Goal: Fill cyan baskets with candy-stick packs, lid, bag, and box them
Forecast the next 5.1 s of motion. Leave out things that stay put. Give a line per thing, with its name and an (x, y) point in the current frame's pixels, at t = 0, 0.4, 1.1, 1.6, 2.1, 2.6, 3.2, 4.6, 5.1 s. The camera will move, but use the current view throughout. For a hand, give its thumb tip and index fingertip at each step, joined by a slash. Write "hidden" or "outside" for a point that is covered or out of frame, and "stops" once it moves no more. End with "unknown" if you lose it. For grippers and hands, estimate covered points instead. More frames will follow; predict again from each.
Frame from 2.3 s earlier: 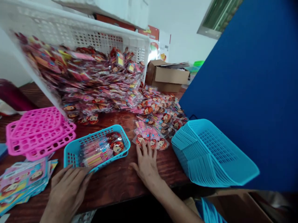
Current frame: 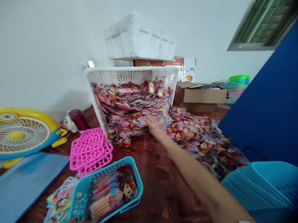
bunch of candy-stick packs: (151, 123) (153, 156) (167, 198) (167, 194) (167, 190) (162, 169) (161, 162) (161, 159) (161, 159)
right hand: (150, 124)/(144, 120) (168, 164)/(159, 155) outside/(176, 205) (167, 191)/(165, 171) (169, 186)/(168, 171) (167, 191)/(165, 171) (166, 187)/(160, 169) (194, 129)/(204, 128) (191, 130)/(200, 129)

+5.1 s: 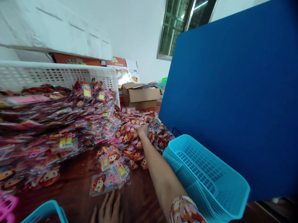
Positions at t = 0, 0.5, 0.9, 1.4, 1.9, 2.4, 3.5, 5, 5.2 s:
handful of candy-stick packs: (145, 128) (143, 129) (146, 132) (130, 185) (132, 212) (137, 222) outside outside outside
right hand: (138, 128)/(145, 124) (140, 129)/(142, 125) (141, 133)/(144, 129) (144, 168)/(147, 161) (148, 183)/(146, 171) (161, 212)/(155, 203) (138, 216)/(134, 203) outside outside

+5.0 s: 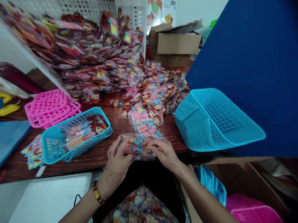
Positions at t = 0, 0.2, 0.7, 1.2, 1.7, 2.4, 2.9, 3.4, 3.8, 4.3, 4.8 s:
handful of candy-stick packs: (136, 147) (137, 147) (134, 146) (136, 148) (136, 147) (135, 156) (137, 155) (136, 153) (137, 154) (135, 154) (138, 157)
pink candy-stick pack: hidden hidden hidden hidden hidden hidden hidden (154, 138) (154, 138) (153, 138) (134, 142)
left hand: (129, 157)/(133, 157) (128, 158)/(132, 159) (126, 160)/(133, 155) (126, 156)/(132, 152) (127, 156)/(133, 153) (127, 159)/(135, 154) (129, 158)/(135, 153) (128, 156)/(133, 155) (130, 159)/(134, 152) (129, 159)/(135, 151) (128, 162)/(134, 155)
right hand: (150, 144)/(147, 148) (145, 153)/(143, 157) (144, 145)/(147, 143) (150, 150)/(144, 148) (147, 141)/(148, 141) (160, 144)/(163, 137) (157, 130)/(158, 132) (149, 156)/(151, 160) (161, 122)/(162, 122) (164, 144)/(167, 142) (154, 138)/(153, 138)

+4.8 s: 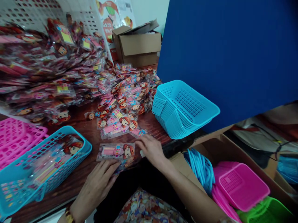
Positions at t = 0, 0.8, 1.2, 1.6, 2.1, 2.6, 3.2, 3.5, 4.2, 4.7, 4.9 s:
handful of candy-stick packs: (125, 164) (128, 161) (128, 159) (129, 158) (129, 158) (127, 156) (129, 156) (127, 155) (128, 156) (128, 154) (128, 153)
pink candy-stick pack: (117, 151) (116, 143) stops
pink candy-stick pack: (138, 133) (139, 130) (128, 155) hidden hidden hidden hidden hidden hidden hidden hidden
candy-stick pack: hidden hidden hidden (133, 114) (136, 122) (128, 151) (129, 152) hidden hidden hidden hidden
candy-stick pack: hidden hidden hidden hidden hidden hidden hidden (139, 107) (123, 149) hidden hidden
left hand: (116, 173)/(121, 163) (120, 166)/(126, 156) (118, 167)/(124, 160) (117, 167)/(123, 156) (118, 168)/(125, 158) (118, 166)/(123, 159) (119, 164)/(124, 156) (118, 162)/(122, 148) (124, 163)/(124, 152) (115, 162)/(119, 147) (116, 162)/(122, 146)
right hand: (138, 140)/(137, 139) (146, 135)/(142, 134) (127, 142)/(126, 146) (134, 111)/(134, 113) (143, 121)/(147, 120) (138, 146)/(139, 144) (137, 148)/(134, 149) (138, 104)/(142, 103) (136, 131)/(138, 131) (140, 94)/(143, 90) (140, 100)/(140, 101)

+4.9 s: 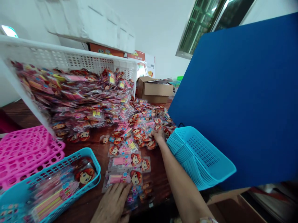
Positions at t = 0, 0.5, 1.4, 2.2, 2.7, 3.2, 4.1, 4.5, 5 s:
pink candy-stick pack: (123, 179) (123, 179) (123, 179) (123, 179) (119, 158) (122, 158) stops
candy-stick pack: (155, 131) (153, 132) (153, 133) (132, 187) hidden hidden hidden hidden hidden
candy-stick pack: hidden hidden hidden hidden hidden (155, 131) (133, 165) hidden hidden
left hand: (119, 206)/(132, 185) (120, 208)/(132, 188) (120, 207)/(132, 190) (129, 212)/(134, 189) (121, 213)/(131, 190) (118, 204)/(127, 185) (123, 205)/(129, 188) (116, 206)/(128, 187) (116, 206)/(129, 185)
right hand: (153, 134)/(153, 135) (150, 133)/(150, 132) (150, 133)/(152, 130) (140, 188)/(132, 191) (129, 168)/(121, 166) (154, 131)/(156, 127) (138, 167)/(138, 166) (154, 129)/(152, 127) (150, 132)/(152, 130)

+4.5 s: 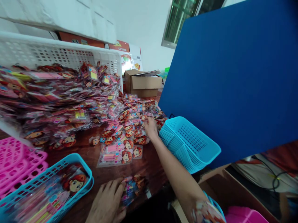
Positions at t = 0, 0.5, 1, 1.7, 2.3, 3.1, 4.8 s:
candy-stick pack: (147, 121) (145, 125) (128, 174) hidden hidden hidden hidden
candy-stick pack: hidden hidden hidden (149, 127) (150, 134) (131, 173) hidden
left hand: (115, 205)/(126, 185) (115, 205)/(126, 182) (121, 202)/(127, 182) (115, 203)/(124, 177) (117, 203)/(126, 179) (123, 205)/(127, 183) (117, 204)/(125, 179)
right hand: (145, 124)/(143, 122) (142, 127)/(144, 125) (137, 169)/(134, 171) (147, 128)/(150, 126) (150, 134)/(152, 137) (140, 172)/(137, 171) (146, 128)/(145, 130)

